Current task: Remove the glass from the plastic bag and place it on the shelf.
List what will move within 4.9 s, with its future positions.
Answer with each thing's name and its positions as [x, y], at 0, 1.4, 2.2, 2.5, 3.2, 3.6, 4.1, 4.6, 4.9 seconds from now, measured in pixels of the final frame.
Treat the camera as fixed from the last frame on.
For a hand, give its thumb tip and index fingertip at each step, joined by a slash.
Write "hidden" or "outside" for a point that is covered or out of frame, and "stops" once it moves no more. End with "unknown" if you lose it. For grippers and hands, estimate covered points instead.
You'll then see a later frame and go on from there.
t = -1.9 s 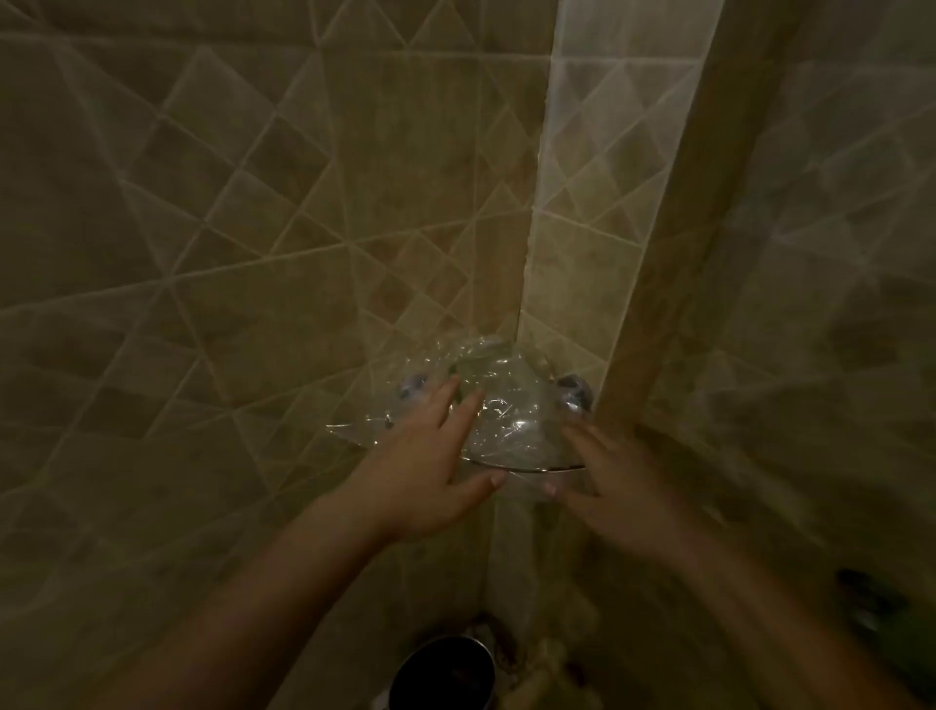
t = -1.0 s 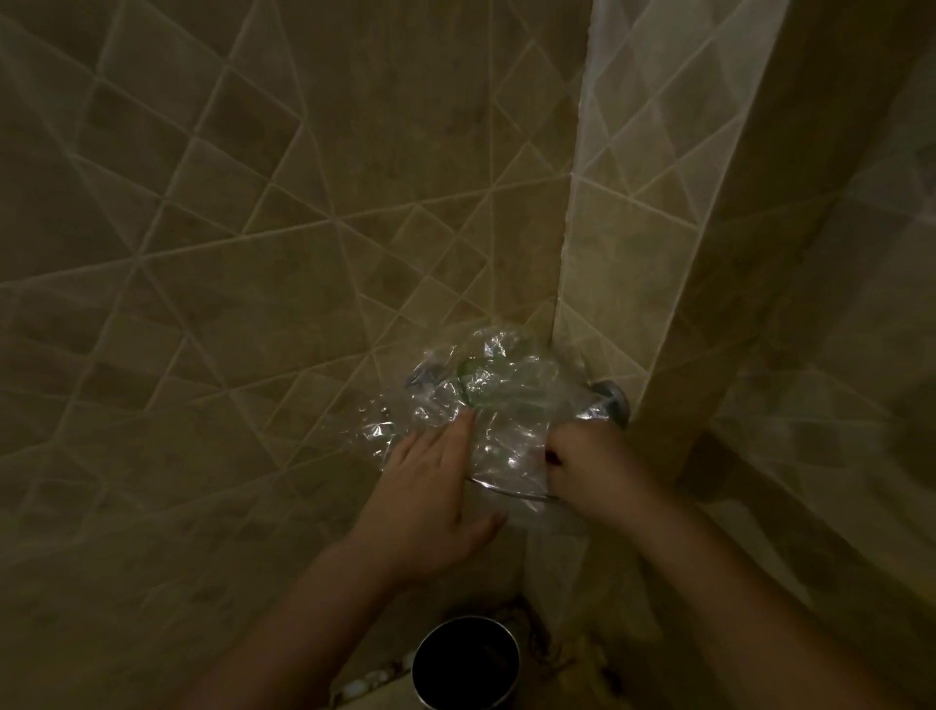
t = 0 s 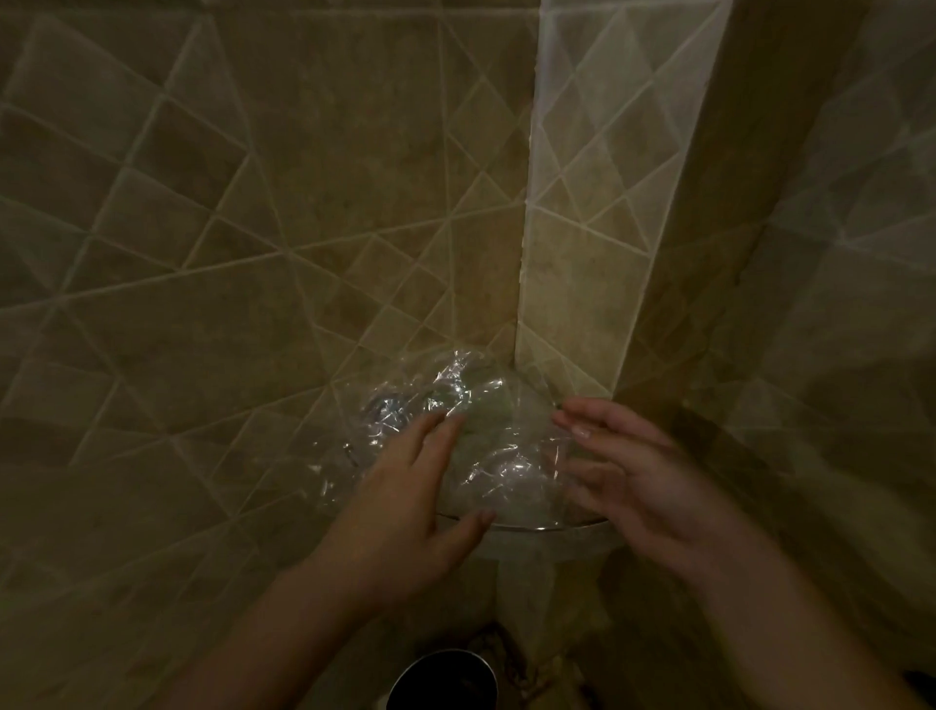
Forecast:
clear plastic bag: [446, 442] [454, 460] [432, 464] [413, 473] [439, 476] [439, 481] [455, 495] [445, 497] [445, 497]
green glass: [468, 401] [468, 401] [468, 401] [468, 401] [468, 401] [523, 477] [465, 379] [441, 405] [437, 403]
clear glass: [515, 471] [573, 465] [537, 374] [533, 382] [524, 389] stops
left hand: [497, 512]/[465, 403] [497, 543]/[478, 478] [518, 456]/[497, 387] [509, 458]/[491, 408] [464, 510]/[430, 427] [470, 522]/[464, 460] [483, 534]/[475, 480] [454, 519]/[444, 524] [418, 545]/[424, 521]
right hand: [571, 431]/[559, 400] [606, 451]/[602, 474] [530, 385]/[542, 394] [515, 400]/[528, 408] [514, 507]/[501, 498] [542, 484]/[540, 495] [460, 416]/[472, 406] [438, 433]/[451, 429] [440, 421]/[451, 424]

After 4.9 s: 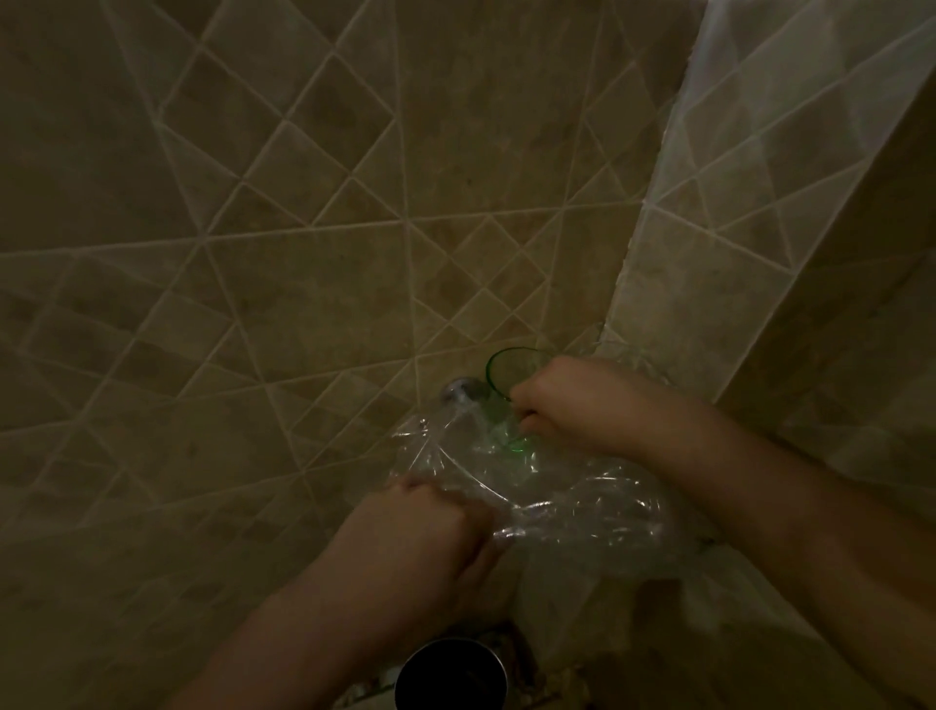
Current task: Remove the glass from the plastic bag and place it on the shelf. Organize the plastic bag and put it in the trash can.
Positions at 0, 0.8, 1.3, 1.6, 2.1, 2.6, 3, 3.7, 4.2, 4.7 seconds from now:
clear plastic bag: [534, 490] [536, 482] [631, 411] [596, 439] [588, 482] [584, 496] [584, 527] [563, 492] [574, 507] [619, 503]
left hand: [506, 532]/[503, 510] [455, 526]/[461, 516] [631, 542]/[658, 458] [506, 472]/[485, 419] [454, 556]/[453, 548] [422, 551]/[439, 570] [461, 519]/[462, 502] [462, 456]/[477, 478] [453, 432]/[465, 447] [521, 564]/[488, 472]
right hand: [523, 413]/[532, 418] [577, 347]/[567, 313] [605, 534]/[627, 424] [649, 517]/[652, 482] [701, 514]/[702, 496] [726, 428]/[718, 443] [715, 429]/[703, 449] [724, 541]/[726, 576] [715, 645]/[711, 632] [767, 420]/[747, 437]

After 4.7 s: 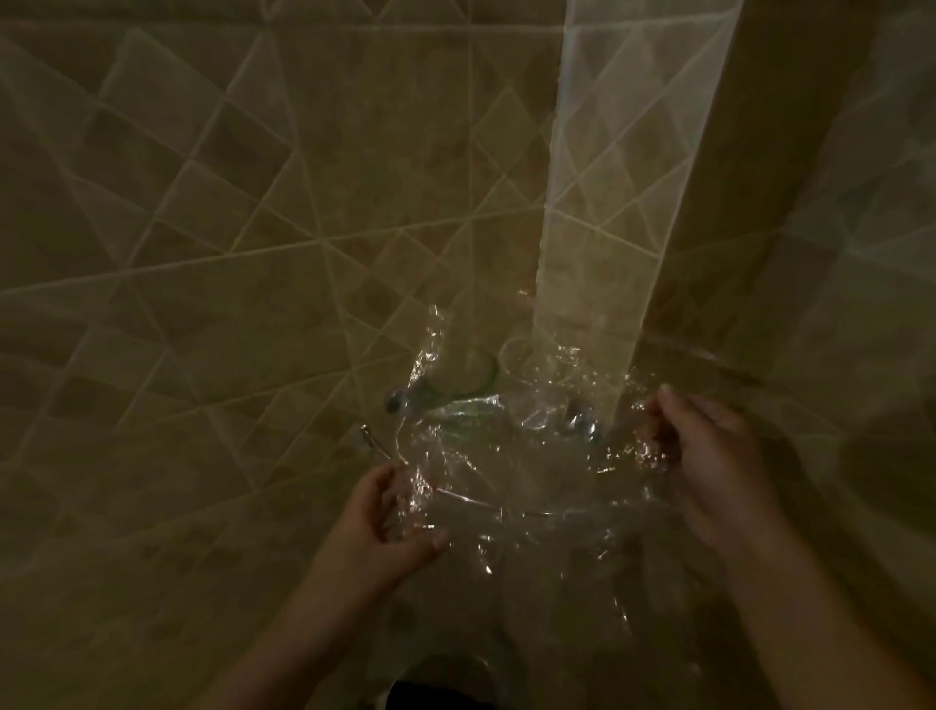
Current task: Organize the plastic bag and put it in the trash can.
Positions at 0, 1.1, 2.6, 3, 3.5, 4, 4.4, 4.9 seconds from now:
clear plastic bag: [534, 476] [503, 509] [489, 563] [475, 563] [420, 631] outside outside outside
left hand: [449, 542]/[418, 463] [391, 486]/[409, 479] [398, 471]/[394, 432] [335, 456]/[255, 372] [360, 635]/[379, 603] outside outside outside
right hand: [656, 386]/[638, 403] [604, 480]/[597, 476] [609, 542]/[604, 498] [516, 514]/[503, 503] [487, 592]/[477, 565] [458, 667]/[423, 681] outside outside

